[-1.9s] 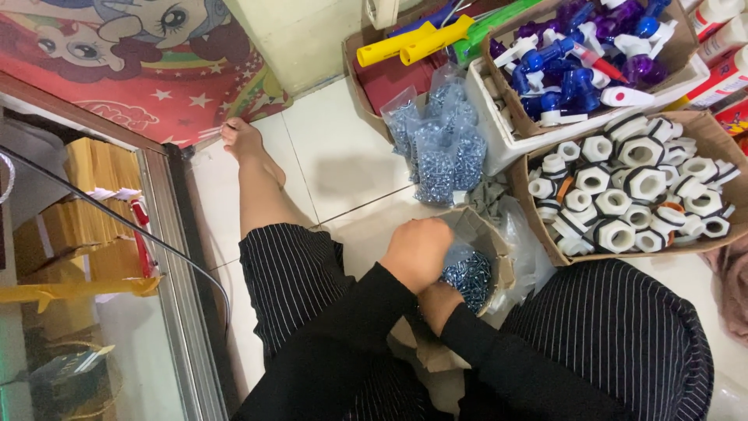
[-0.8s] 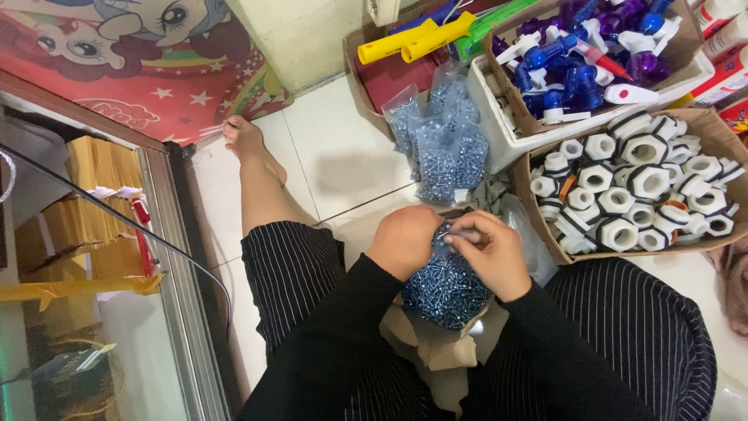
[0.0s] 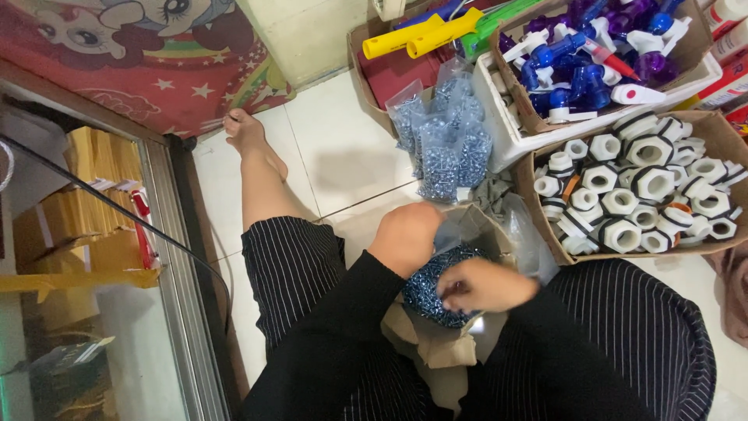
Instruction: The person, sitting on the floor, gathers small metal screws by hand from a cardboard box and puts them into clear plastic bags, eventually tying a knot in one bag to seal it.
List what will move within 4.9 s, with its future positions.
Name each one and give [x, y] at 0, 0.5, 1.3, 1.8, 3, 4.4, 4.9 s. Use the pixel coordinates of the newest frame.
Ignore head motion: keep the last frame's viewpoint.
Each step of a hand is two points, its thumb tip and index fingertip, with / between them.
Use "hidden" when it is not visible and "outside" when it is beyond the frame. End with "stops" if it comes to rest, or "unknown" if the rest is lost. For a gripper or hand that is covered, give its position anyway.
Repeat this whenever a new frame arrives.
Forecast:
left hand: [431, 240]/[430, 228] [430, 231]/[431, 221] [431, 231]/[432, 224] [436, 225]/[435, 231] [432, 226]/[433, 226] [444, 227]/[443, 232] [447, 226]/[437, 230]
right hand: [447, 299]/[445, 295] [427, 289]/[432, 291] [426, 283]/[431, 290] [457, 259]/[451, 247] [469, 236]/[470, 240] [464, 248]/[454, 235] [451, 235]/[458, 218]

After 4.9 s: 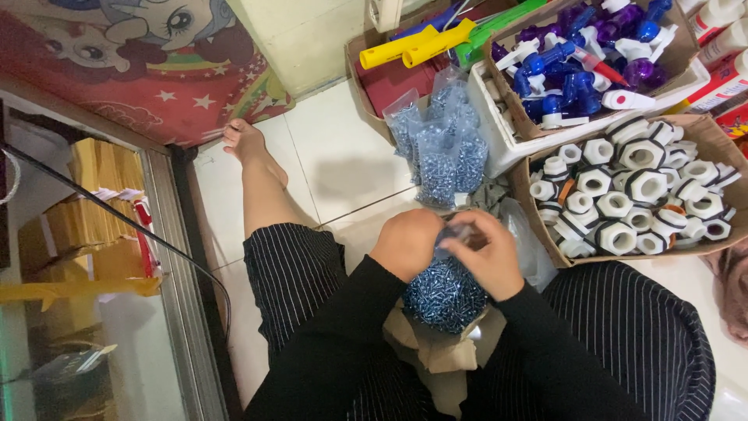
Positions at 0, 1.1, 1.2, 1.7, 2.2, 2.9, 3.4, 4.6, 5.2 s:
right hand: [446, 241]/[452, 225] [430, 283]/[436, 294] [436, 289]/[438, 295] [449, 243]/[449, 226] [446, 235]/[447, 220] [437, 270]/[449, 274] [430, 293]/[439, 302] [452, 235]/[442, 228] [448, 241]/[457, 230]

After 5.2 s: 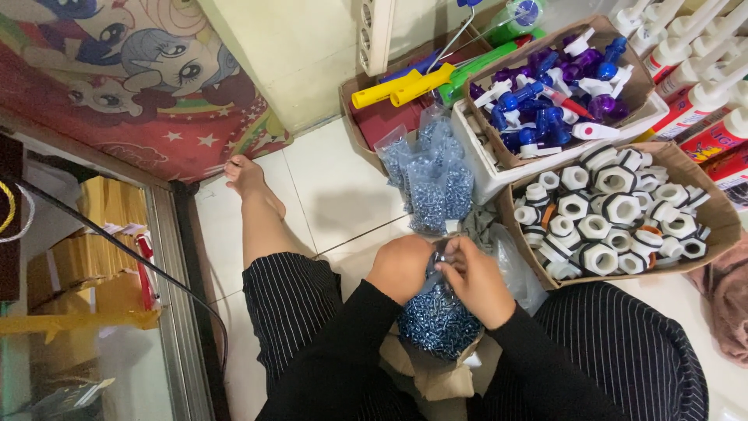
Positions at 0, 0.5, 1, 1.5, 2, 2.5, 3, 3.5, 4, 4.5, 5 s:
left hand: [431, 254]/[426, 260] [429, 252]/[420, 262] [414, 267]/[442, 257] [425, 259]/[430, 255] [428, 258]/[428, 261] [434, 253]/[430, 258] [431, 254]/[429, 260] [427, 250]/[424, 258] [422, 249]/[421, 259] [424, 251]/[423, 257] [430, 252]/[428, 250]
right hand: [437, 267]/[446, 255] [450, 275]/[445, 288] [424, 320]/[429, 312] [428, 333]/[425, 328] [452, 275]/[444, 262] [443, 263]/[448, 254] [442, 267]/[444, 251] [434, 271]/[439, 266] [404, 305]/[414, 308] [429, 326]/[427, 322] [445, 264]/[448, 254]

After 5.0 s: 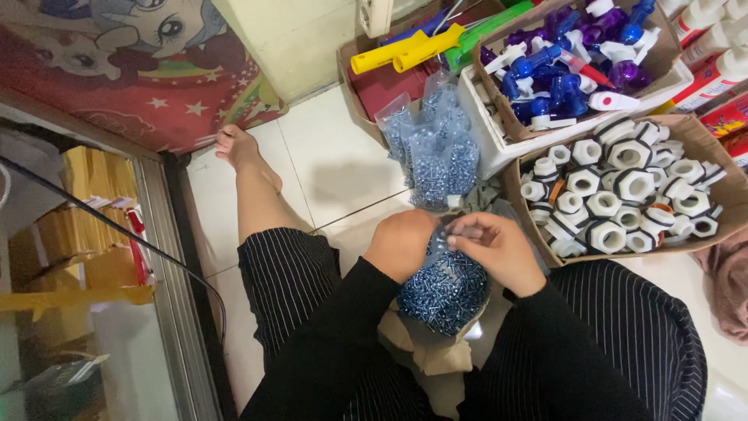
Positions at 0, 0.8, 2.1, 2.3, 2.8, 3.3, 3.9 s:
right hand: [451, 243]/[454, 232] [429, 249]/[439, 224] [405, 294]/[410, 297] [419, 294]/[422, 300] [446, 242]/[445, 227] [441, 236]/[446, 219] [442, 246]/[441, 234]

